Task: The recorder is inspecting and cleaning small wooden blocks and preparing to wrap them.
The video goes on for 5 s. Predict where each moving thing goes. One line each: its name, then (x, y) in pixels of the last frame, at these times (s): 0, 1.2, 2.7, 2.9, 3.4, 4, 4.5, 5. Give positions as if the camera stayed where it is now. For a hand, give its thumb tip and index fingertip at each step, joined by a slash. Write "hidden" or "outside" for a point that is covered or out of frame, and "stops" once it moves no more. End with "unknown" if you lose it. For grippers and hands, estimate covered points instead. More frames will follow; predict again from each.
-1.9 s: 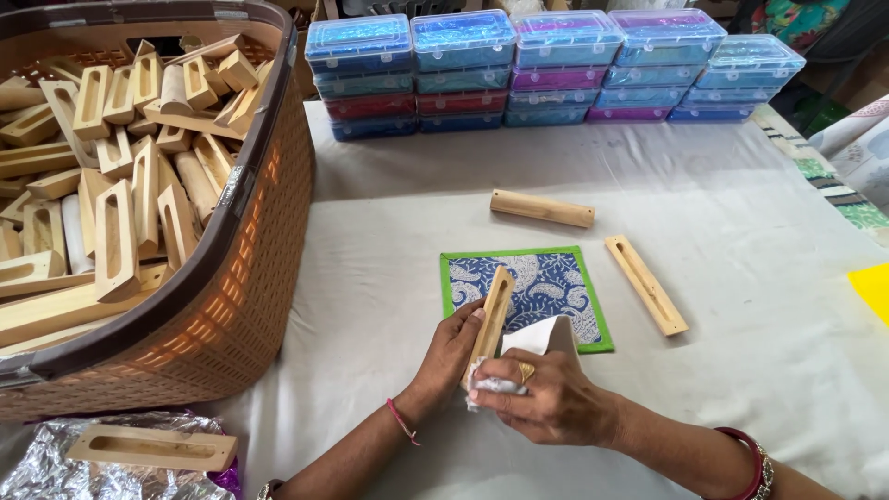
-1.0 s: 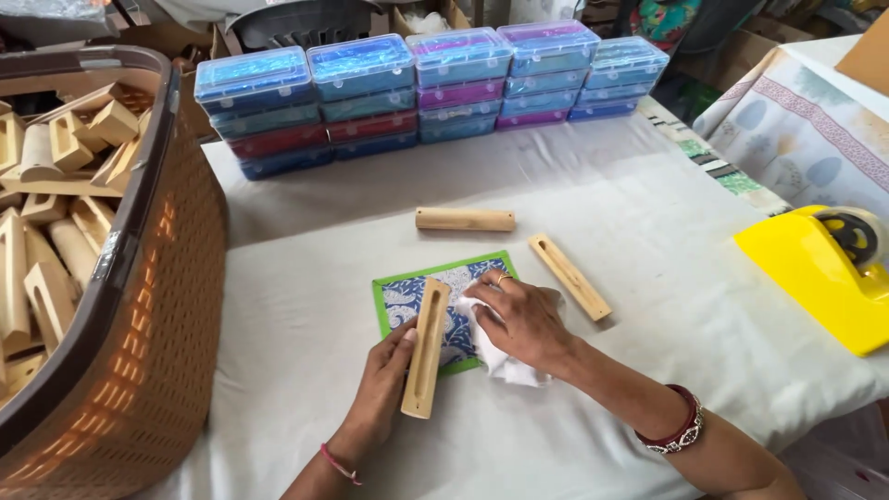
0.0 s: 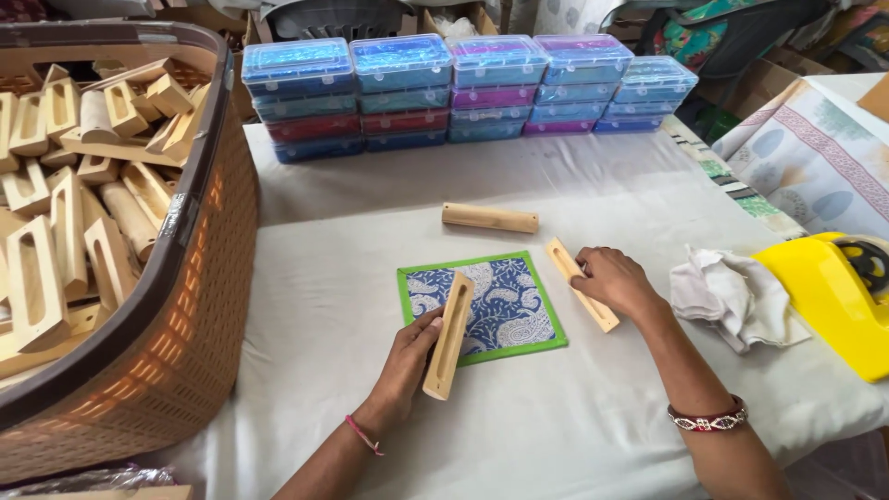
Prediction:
slotted wooden block: (449, 336) (454, 343) (468, 322) (470, 322) (469, 320) (499, 295) (480, 279) (469, 285)
slotted wooden block: (582, 285) (462, 330) (472, 312) (474, 312) (472, 310) (501, 286) (483, 268) (471, 275)
left hand: (437, 318)/(443, 309) (455, 355)/(434, 291) (429, 322)/(431, 289) stops
right hand: (574, 283)/(583, 264) (485, 354)/(471, 312) (495, 335)/(485, 289) (497, 336)/(490, 291) (493, 328)/(489, 293) (512, 309)/(507, 275) (495, 290)/(493, 259) (486, 300)/(479, 259)

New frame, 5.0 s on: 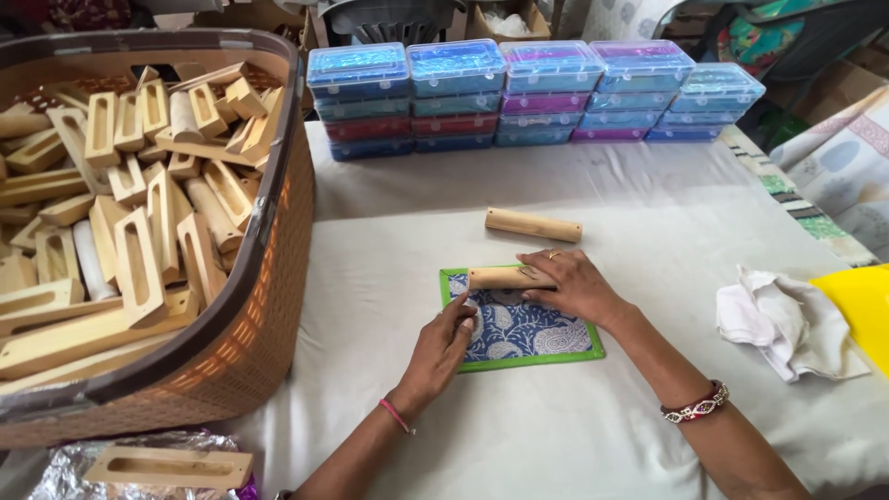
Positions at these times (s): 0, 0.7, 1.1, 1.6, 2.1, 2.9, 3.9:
slotted wooden block: (511, 286) (522, 283) (529, 289) (529, 289) (528, 290) (526, 297) (516, 279)
slotted wooden block: (514, 276) (528, 271) (531, 280) (531, 279) (529, 281) (525, 287) (523, 292)
left hand: (469, 318)/(468, 291) (474, 318)/(471, 293) (474, 320)/(471, 294) (474, 319)/(471, 292) (472, 320)/(471, 294) (479, 379)/(480, 348) outside
right hand: (525, 301)/(520, 261) (543, 294)/(538, 266) (552, 296)/(543, 270) (550, 306)/(540, 270) (546, 302)/(542, 262) (585, 232)/(579, 247) (551, 270)/(554, 266)

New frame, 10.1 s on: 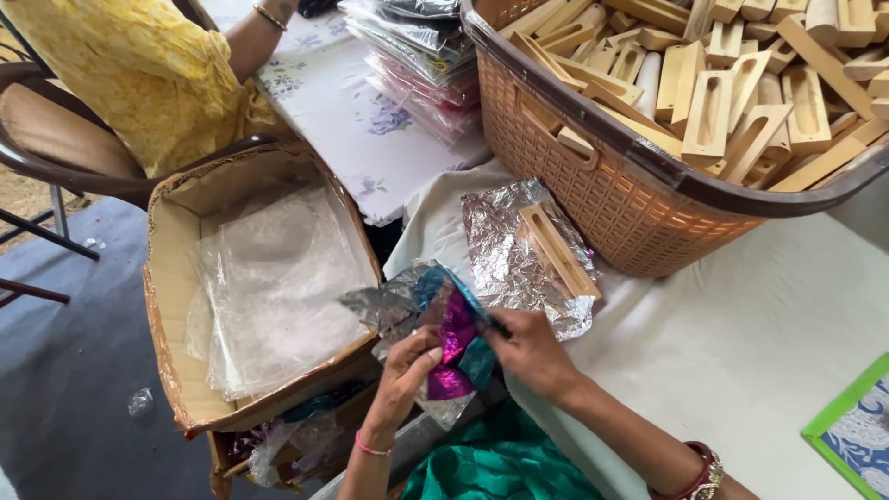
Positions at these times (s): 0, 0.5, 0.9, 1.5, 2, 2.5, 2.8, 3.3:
magenta foil sheet: (449, 347) (339, 332) (447, 307) (295, 361) (404, 300) hidden hidden hidden
blue and silver foil sheet: (428, 319) (470, 289) (577, 259) (730, 335) (719, 331) (683, 353) stops
left hand: (436, 354)/(438, 358) (269, 347)/(272, 335) (388, 330)/(389, 333) (257, 331)/(262, 332) (446, 355)/(431, 326) (456, 335)/(453, 319) (449, 351)/(450, 341) (440, 321)/(431, 302)
right hand: (477, 329)/(474, 327) (526, 290)/(519, 300) (614, 295)/(603, 296) (804, 382)/(798, 384) (805, 371)/(801, 375) (780, 370)/(772, 381) stops

